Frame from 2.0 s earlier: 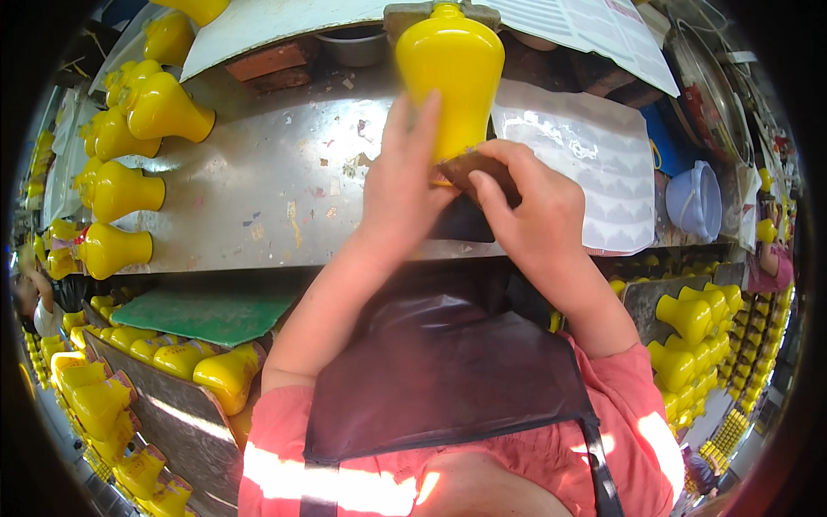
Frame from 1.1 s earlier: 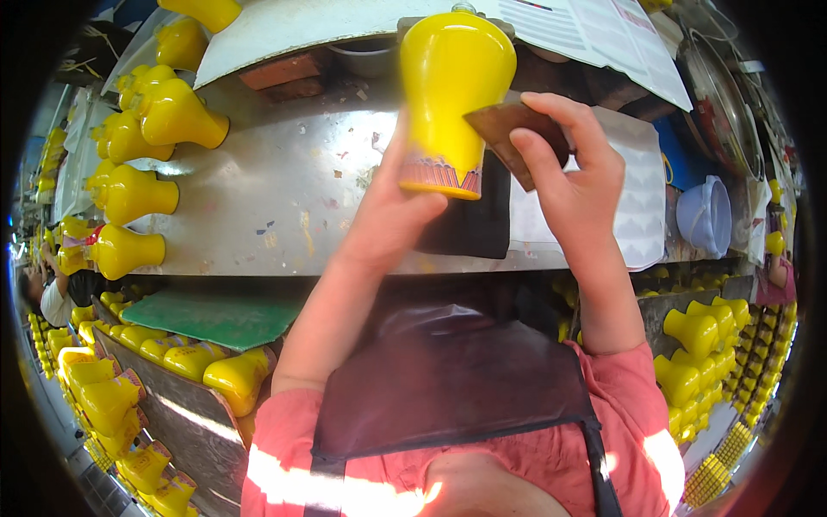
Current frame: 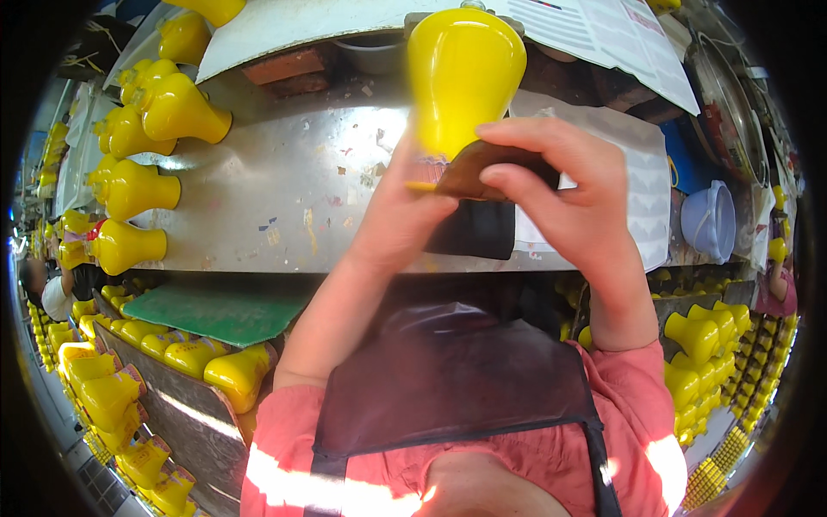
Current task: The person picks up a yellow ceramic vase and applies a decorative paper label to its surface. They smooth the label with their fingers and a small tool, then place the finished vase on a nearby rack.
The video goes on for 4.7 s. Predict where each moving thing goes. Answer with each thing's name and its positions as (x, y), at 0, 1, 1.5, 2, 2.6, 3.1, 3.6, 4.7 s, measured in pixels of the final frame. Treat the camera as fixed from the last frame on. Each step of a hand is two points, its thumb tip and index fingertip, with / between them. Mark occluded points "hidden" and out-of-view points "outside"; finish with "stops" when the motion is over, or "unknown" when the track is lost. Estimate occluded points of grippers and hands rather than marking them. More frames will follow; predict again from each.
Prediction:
yellow ceramic vase: (460, 93) (474, 96) (472, 101) (456, 107) (436, 116) (434, 122) (449, 118) (469, 106)
flat brown scraper: (491, 172) (467, 197) (494, 167) (516, 142) (725, 137) (657, 65) (661, 139) (566, 156)
decorative label with calligraphy: hidden hidden hidden (641, 19) (641, 19) (631, 15) (648, 51) hidden
left hand: (467, 194)/(442, 104) (448, 178)/(430, 109) (481, 110)/(417, 54) (453, 119)/(415, 73) (425, 140)/(400, 93) (431, 144)/(401, 104) (442, 150)/(408, 95) (462, 105)/(407, 51)
right hand: (496, 153)/(496, 118) (489, 239)/(469, 219) (479, 231)/(457, 211) (538, 149)/(547, 122) (723, 113)/(722, 118) (641, 29)/(638, 25) (651, 78)/(647, 69) (528, 93)/(532, 69)

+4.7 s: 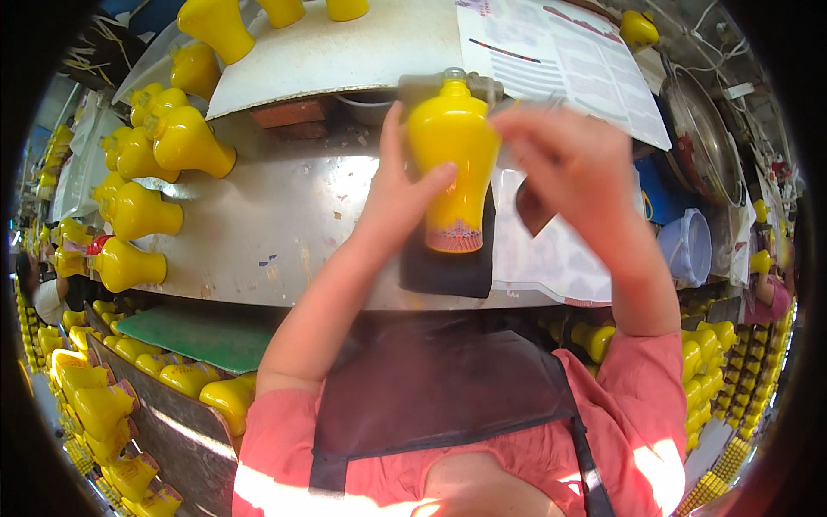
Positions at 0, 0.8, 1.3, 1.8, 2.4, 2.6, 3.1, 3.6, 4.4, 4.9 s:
flat brown scraper: (534, 207) (513, 221) (512, 211) (511, 246) (496, 244) (496, 245) (497, 255) (499, 256) (497, 256) (514, 146)
left hand: (447, 160)/(400, 107) (465, 189)/(409, 115) (452, 184)/(405, 119) (439, 188)/(398, 123) (452, 173)/(440, 104) (453, 170)/(438, 102) (445, 190)/(408, 126) (448, 193)/(408, 125) (455, 199)/(407, 126) (457, 199)/(408, 126)
right hand: (503, 153)/(506, 131) (484, 171)/(472, 130) (485, 150)/(473, 96) (479, 192)/(503, 118) (467, 191)/(501, 118) (470, 190)/(501, 116) (474, 195)/(506, 126) (472, 198)/(508, 124) (471, 196)/(509, 124) (525, 137)/(509, 123)

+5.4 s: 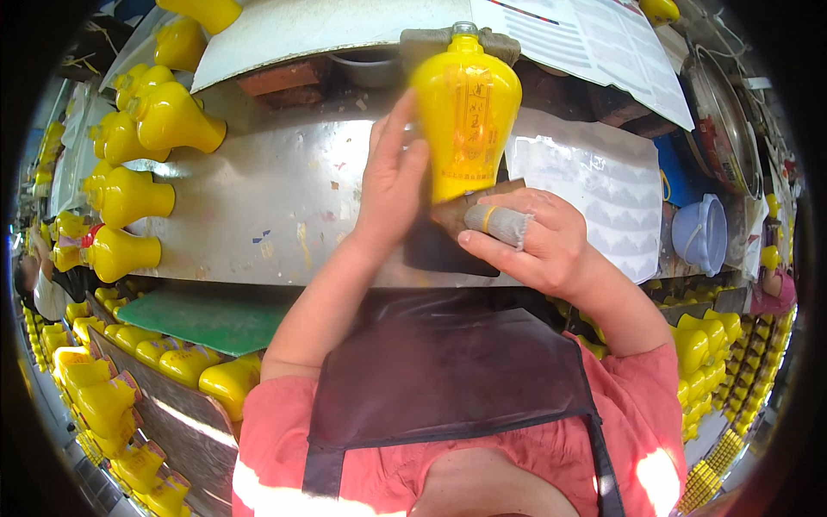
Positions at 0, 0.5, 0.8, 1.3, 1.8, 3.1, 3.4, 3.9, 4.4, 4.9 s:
flat brown scraper: (473, 209) (511, 226) (520, 229) (508, 157) (541, 73) (528, 174) (530, 174) (531, 175) (532, 176) (536, 186)
left hand: (428, 149)/(409, 95) (448, 159)/(407, 101) (443, 160)/(410, 98) (458, 174)/(409, 98) (474, 163)/(412, 78) (461, 73)/(454, 59) (443, 66)/(446, 58) (445, 65)/(445, 59) (446, 82)/(447, 61) (467, 79)/(457, 62)
right hand: (491, 231)/(472, 220) (485, 163)/(500, 115) (491, 167)/(500, 117) (509, 159)/(515, 129) (544, 90)/(547, 59) (489, 123)/(481, 72) (487, 122)/(477, 66) (489, 126)/(477, 66) (491, 126)/(484, 60) (491, 140)/(484, 69)

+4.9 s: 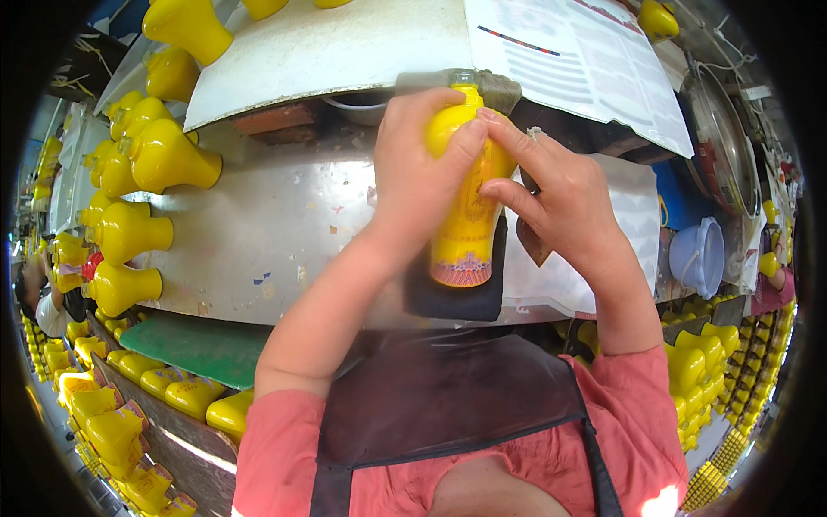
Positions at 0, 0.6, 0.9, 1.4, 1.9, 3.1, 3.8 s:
flat brown scraper: (534, 238) (541, 126) (514, 99) (482, 221) (510, 224) (519, 272) (522, 156)
decorative label with calligraphy: (477, 181) (477, 177) (481, 176) (481, 166) (475, 167) (470, 164) (468, 169)
left hand: (466, 127)/(456, 104) (445, 128)/(444, 96) (456, 141)/(443, 101) (426, 125)/(442, 97) (453, 212)/(400, 140) (444, 201)/(396, 134) (470, 213)/(392, 128)
right hand: (490, 189)/(484, 116) (544, 110)/(530, 91) (534, 120)/(525, 99) (454, 266)/(442, 263) (517, 248)/(510, 246) (479, 216)/(483, 154) (516, 160)/(533, 129)

